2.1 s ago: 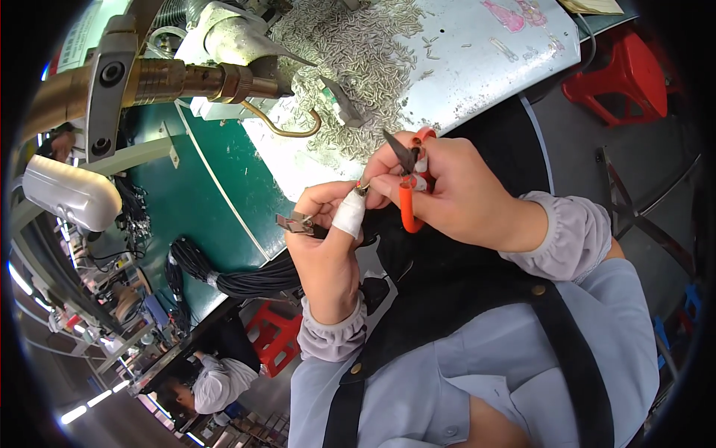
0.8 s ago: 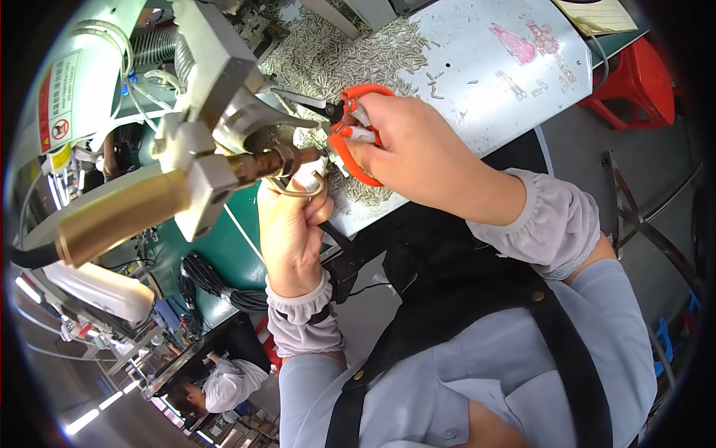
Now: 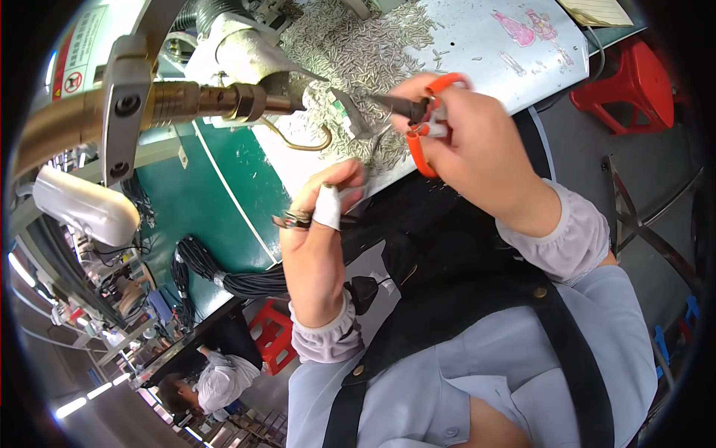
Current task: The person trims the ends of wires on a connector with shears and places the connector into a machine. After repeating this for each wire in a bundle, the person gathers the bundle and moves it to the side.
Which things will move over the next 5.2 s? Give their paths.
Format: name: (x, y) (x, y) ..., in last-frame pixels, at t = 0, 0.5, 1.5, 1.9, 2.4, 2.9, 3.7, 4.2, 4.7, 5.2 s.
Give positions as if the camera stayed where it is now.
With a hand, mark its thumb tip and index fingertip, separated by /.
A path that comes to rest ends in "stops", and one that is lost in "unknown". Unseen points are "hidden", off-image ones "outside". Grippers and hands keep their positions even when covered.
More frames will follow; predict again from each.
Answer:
orange-handled shears: (423, 116) (416, 221) (426, 239) (423, 254) (433, 216) (438, 211) (427, 212) (358, 56) (352, 56) (432, 126)
black cable with metal connector: hidden hidden (386, 219) (375, 221) (394, 216) (396, 210) (389, 189) (337, 93) (334, 88) (380, 130)
left hand: (335, 193)/(342, 166) (395, 239)/(397, 212) (379, 236)/(369, 209) (374, 230)/(332, 201) (388, 224)/(371, 217) (400, 223)/(387, 222) (376, 205)/(369, 192) (322, 105)/(320, 102) (318, 103)/(318, 92) (344, 193)/(342, 170)
right hand: (410, 128)/(405, 118) (396, 228)/(403, 219) (409, 214)/(394, 196) (418, 213)/(389, 204) (408, 214)/(411, 207) (414, 202)/(418, 200) (413, 224)/(442, 220) (356, 76)/(383, 79) (354, 73)/(375, 70) (400, 134)/(399, 116)

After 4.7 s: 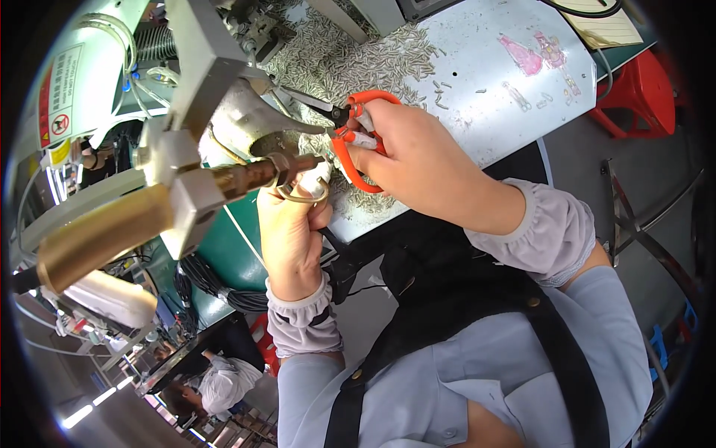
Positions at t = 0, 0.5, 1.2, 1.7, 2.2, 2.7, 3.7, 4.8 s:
orange-handled shears: (348, 125) (428, 218) (402, 291) (399, 319) (419, 275) (418, 268) (344, 127) (415, 322)
black cable with metal connector: (330, 160) (376, 220) hidden hidden hidden hidden hidden hidden
black cable with metal connector: hidden hidden (368, 305) (370, 290) (371, 281) (374, 250) (326, 163) hidden
black cable with metal connector: hidden hidden (317, 311) (310, 302) (309, 306) (307, 271) hidden (376, 301)
left hand: (315, 176)/(314, 161) (344, 267)/(341, 246) (362, 301)/(353, 298) (365, 291)/(356, 280) (367, 292)/(356, 279) (358, 263)/(354, 249) (314, 180)/(313, 173) (370, 302)/(358, 293)
right hand: (350, 147)/(373, 141) (396, 225)/(396, 207) (381, 309)/(380, 312) (395, 290)/(385, 284) (395, 290)/(405, 276) (402, 295)/(422, 286) (348, 151)/(367, 148) (397, 298)/(380, 291)

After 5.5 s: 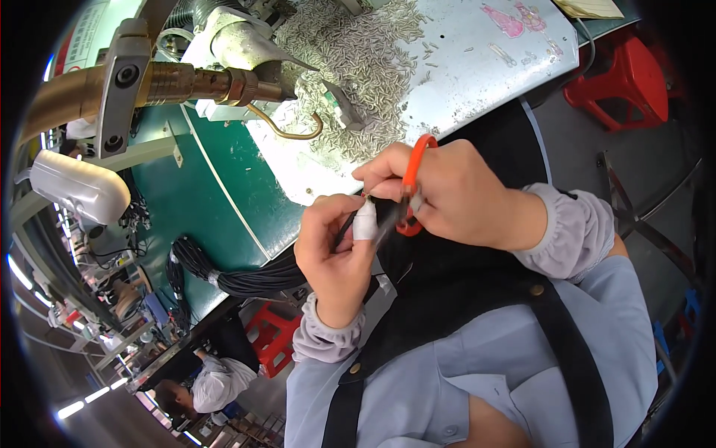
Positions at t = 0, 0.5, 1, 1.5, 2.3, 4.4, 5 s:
orange-handled shears: (408, 196) (411, 185) (397, 204) (351, 49) (333, 36) (416, 220) (338, 46)
black cable with metal connector: (367, 196) (362, 196) (355, 189) (323, 84) (317, 70) (393, 188) (319, 82)
left hand: (372, 207)/(355, 198) (354, 204)/(339, 195) (339, 206)/(331, 198) (308, 102)/(311, 98) (305, 89)/(307, 84) (363, 196)/(353, 182) (302, 93)/(306, 84)
right hand: (391, 191)/(384, 183) (381, 193)/(382, 190) (388, 220)/(417, 206) (353, 73)/(366, 74) (337, 53)/(356, 52) (398, 254)/(463, 271) (340, 66)/(352, 66)

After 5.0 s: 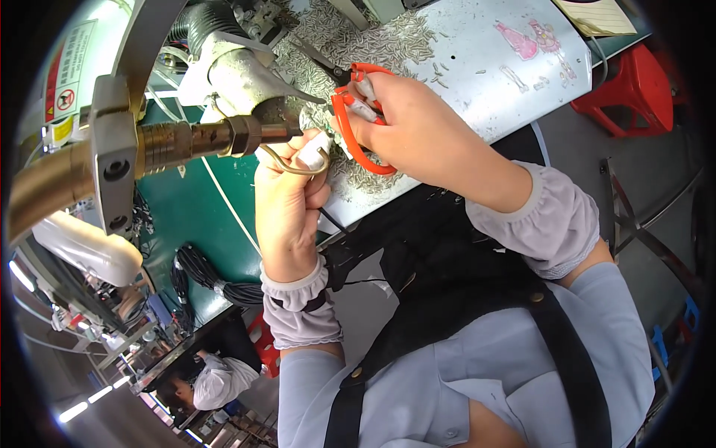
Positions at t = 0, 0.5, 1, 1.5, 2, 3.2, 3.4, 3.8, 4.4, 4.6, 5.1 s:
orange-handled shears: (349, 94) (349, 111) (355, 111) (409, 183) (359, 94) (383, 124) (406, 145) (387, 92) (366, 93) (368, 100) (559, 75)
black cable with metal connector: (330, 133) (327, 118) (327, 131) (347, 262) (323, 148) (330, 172) (355, 239) hidden hidden hidden hidden
left hand: (312, 145)/(316, 134) (303, 130)/(310, 126) (312, 150)/(315, 138) (338, 269)/(332, 252) (308, 166)/(308, 158) (313, 187)/(314, 176) (353, 258)/(355, 245) (264, 298)/(249, 287) (216, 299)/(200, 308) (213, 290)/(195, 302) (226, 316)/(212, 337)
right hand: (352, 119)/(364, 116) (345, 104)/(356, 98) (349, 120)/(360, 113) (370, 261)/(379, 257) (356, 138)/(368, 133) (346, 167)/(367, 150) (397, 192)/(423, 167) (408, 147)/(425, 128) (377, 149)/(388, 132) (380, 149)/(397, 132) (606, 212)/(599, 178)

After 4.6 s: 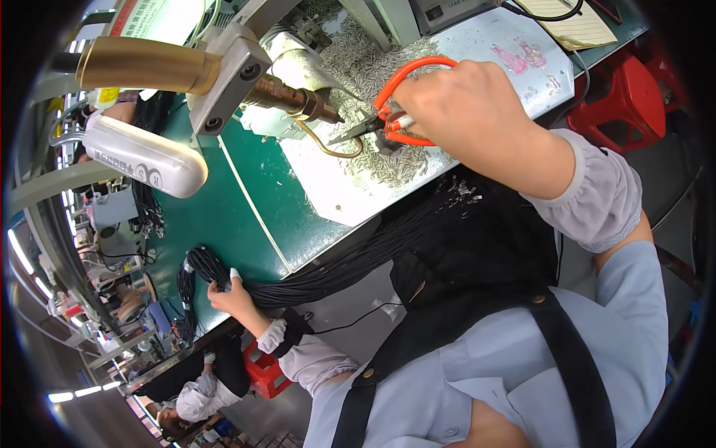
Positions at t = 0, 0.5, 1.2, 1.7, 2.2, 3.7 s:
orange-handled shears: (387, 118) (552, 95) (503, 62) (499, 58) stops
bundle of black cables: (263, 295) (241, 297) (234, 402) (133, 443) outside (142, 287)
left hand: (232, 271)/(210, 283) (239, 300)/(221, 323) (239, 424)/(235, 421) unknown
right hand: (419, 115)/(431, 102) (575, 157)/(565, 136) (495, 303)/(515, 298) (234, 407)/(249, 419) outside/(155, 441) (150, 327)/(145, 296)

